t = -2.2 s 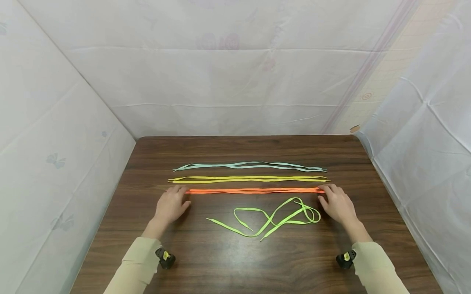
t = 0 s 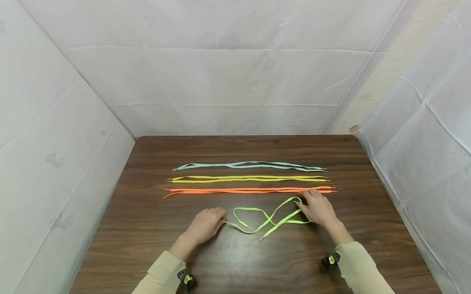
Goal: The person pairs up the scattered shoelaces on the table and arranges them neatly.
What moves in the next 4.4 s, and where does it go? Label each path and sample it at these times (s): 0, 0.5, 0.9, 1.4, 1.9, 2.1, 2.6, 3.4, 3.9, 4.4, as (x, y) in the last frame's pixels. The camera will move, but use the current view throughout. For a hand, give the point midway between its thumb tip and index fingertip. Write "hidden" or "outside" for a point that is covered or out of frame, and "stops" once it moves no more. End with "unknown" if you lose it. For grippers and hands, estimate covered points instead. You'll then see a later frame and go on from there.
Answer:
neon green shoelace: (276, 211) (270, 210) (265, 211) (259, 203) (254, 203) (253, 202) stops
left hand: (218, 222) (213, 212) (207, 208) (194, 204) (181, 202) (178, 202) (170, 203) (164, 202) stops
right hand: (293, 200) (295, 206) (296, 205) (301, 203) (307, 202) (310, 202) (318, 203) (323, 201) stops

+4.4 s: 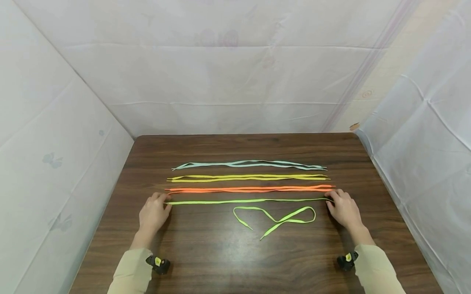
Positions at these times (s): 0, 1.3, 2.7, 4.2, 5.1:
neon green shoelace: (290, 220) (290, 220) (290, 221) (293, 221) (271, 214)
left hand: (163, 203) (219, 206) (229, 210) (227, 211) (211, 210)
right hand: (322, 200) (297, 207) (289, 213) (263, 234) (288, 215)

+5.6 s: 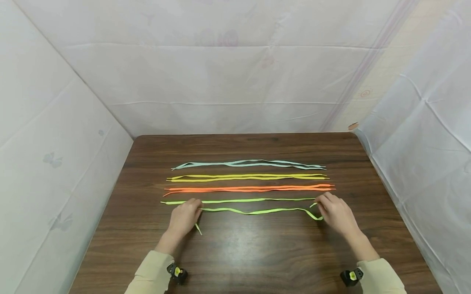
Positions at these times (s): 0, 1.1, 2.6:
neon green shoelace: (261, 212) (254, 206) (250, 203)
left hand: (195, 210) (169, 209) (158, 205)
right hand: (313, 205) (332, 203) (329, 202)

